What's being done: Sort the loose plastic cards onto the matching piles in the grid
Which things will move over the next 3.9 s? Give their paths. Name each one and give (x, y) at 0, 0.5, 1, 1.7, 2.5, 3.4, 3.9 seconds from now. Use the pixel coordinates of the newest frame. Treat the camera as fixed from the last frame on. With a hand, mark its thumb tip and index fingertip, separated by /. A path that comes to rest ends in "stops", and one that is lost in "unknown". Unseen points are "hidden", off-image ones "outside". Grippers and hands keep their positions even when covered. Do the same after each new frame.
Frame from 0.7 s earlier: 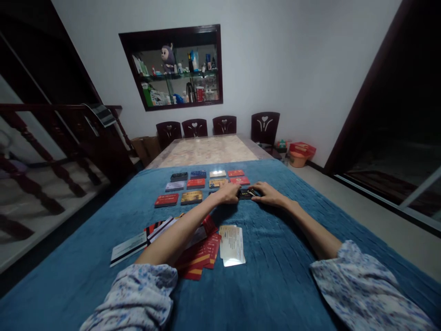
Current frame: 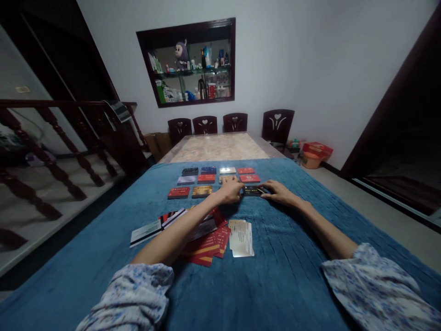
lavender card with magnetic stripe: hidden (203, 228) (203, 228) (200, 229) (197, 225) (200, 217) (201, 212)
left hand: (238, 196)/(244, 191) (215, 206)/(219, 203) (198, 223)/(202, 222) (193, 241)/(198, 230) (189, 229)/(192, 233) (186, 216)/(191, 216) (186, 218)/(191, 218)
right hand: (261, 195)/(256, 188) (258, 189)/(256, 184) (235, 197)/(233, 199) (214, 234)/(207, 225) (208, 221)/(213, 226) (210, 213)/(208, 213) (213, 212)/(209, 213)

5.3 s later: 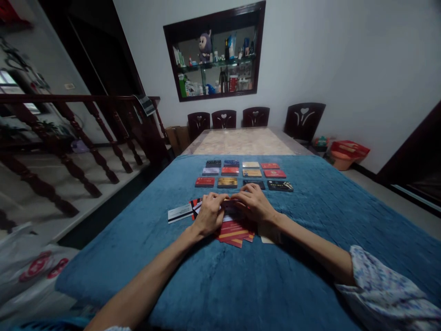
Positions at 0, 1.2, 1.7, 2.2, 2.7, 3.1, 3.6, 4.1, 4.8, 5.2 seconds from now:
lavender card with magnetic stripe: (232, 206) (227, 201) (219, 190) (212, 176) (209, 169) stops
left hand: (220, 209)/(231, 198) (216, 206)/(223, 193) (210, 199)/(216, 184) (206, 184)/(208, 174) (204, 175)/(207, 169) (205, 175)/(208, 171) (205, 175)/(208, 173) (204, 175)/(207, 172) (209, 177)/(214, 175) (218, 192)/(224, 190)
right hand: (235, 202)/(228, 199) (239, 205)/(231, 191) (228, 198)/(226, 185) (219, 185)/(220, 175) (217, 175)/(217, 170) (217, 174)/(217, 171) (217, 176)/(218, 172) (217, 175)/(218, 171) (227, 172)/(225, 172) (239, 185)/(236, 185)

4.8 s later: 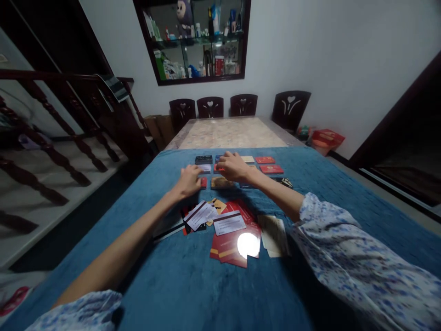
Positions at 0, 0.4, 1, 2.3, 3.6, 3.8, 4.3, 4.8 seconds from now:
red card with gold stripe: (236, 246) (236, 246) (236, 247) (237, 236) (234, 226) (232, 224) (230, 220) (221, 209)
left hand: (200, 178)/(204, 175) (212, 197)/(219, 194) (226, 242)/(230, 239) (224, 243)/(229, 242) (217, 226)/(228, 220) (213, 224)/(226, 217) (212, 221)/(225, 212) (207, 217)/(215, 196)
right hand: (220, 171)/(218, 171) (236, 187)/(232, 187) (245, 231)/(242, 231) (251, 235)/(243, 234) (247, 226)/(238, 216) (242, 227)/(238, 215) (245, 219)/(236, 209) (236, 211)/(227, 197)

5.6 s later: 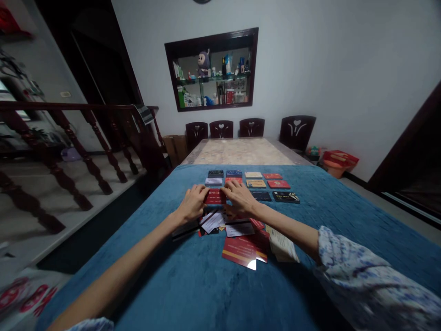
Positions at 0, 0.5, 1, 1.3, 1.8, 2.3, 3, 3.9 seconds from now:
red card with gold stripe: (216, 197) (209, 191) stops
left hand: (202, 204)/(211, 191) (198, 198)/(206, 191) (200, 198)/(206, 194) (200, 198)/(206, 194) (200, 200)/(207, 190) (200, 196)/(206, 188) (225, 214)/(230, 211) (238, 235)/(240, 230)
right hand: (224, 203)/(221, 192) (216, 198)/(217, 191) (215, 198)/(218, 194) (215, 198)/(217, 194) (216, 198)/(216, 192) (225, 193)/(222, 190) (247, 221)/(244, 217) (250, 234)/(243, 226)

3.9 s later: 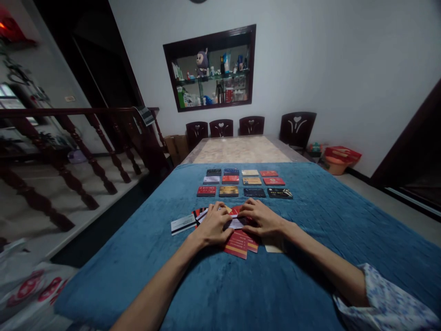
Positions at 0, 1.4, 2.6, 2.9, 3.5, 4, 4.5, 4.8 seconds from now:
lavender card with magnetic stripe: (235, 222) (235, 205) (235, 212) (236, 213) (233, 205) (230, 204) (222, 196) (214, 187)
left hand: (231, 229)/(234, 225) (224, 207)/(228, 207) (222, 211)/(230, 203) (223, 214)/(231, 210) (219, 211)/(226, 203) (215, 205)/(223, 199) (211, 203)/(217, 189) (206, 195)/(212, 183)
right hand: (243, 228)/(237, 221) (243, 210)/(241, 205) (246, 208)/(240, 207) (246, 209)/(239, 207) (245, 211)/(237, 198) (242, 205)/(234, 194) (230, 203)/(226, 189) (223, 195)/(220, 182)

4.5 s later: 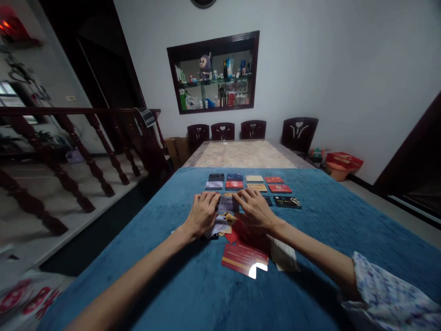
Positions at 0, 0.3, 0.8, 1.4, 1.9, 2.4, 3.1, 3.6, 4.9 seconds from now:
lavender card with magnetic stripe: (227, 204) (219, 194) (214, 183) stops
left hand: (215, 211)/(221, 197) (210, 202)/(216, 189) (204, 190)/(210, 182) (207, 189)/(211, 185) (208, 189)/(211, 186) (208, 190)/(211, 187) (200, 191)/(202, 191) (186, 212)/(189, 216) (177, 236)/(179, 237)
right hand: (235, 212)/(231, 197) (228, 203)/(225, 188) (221, 190)/(220, 181) (220, 189)/(221, 184) (221, 190)/(221, 187) (222, 190)/(222, 187) (218, 190)/(217, 190) (204, 212)/(202, 212) (189, 233)/(193, 231)

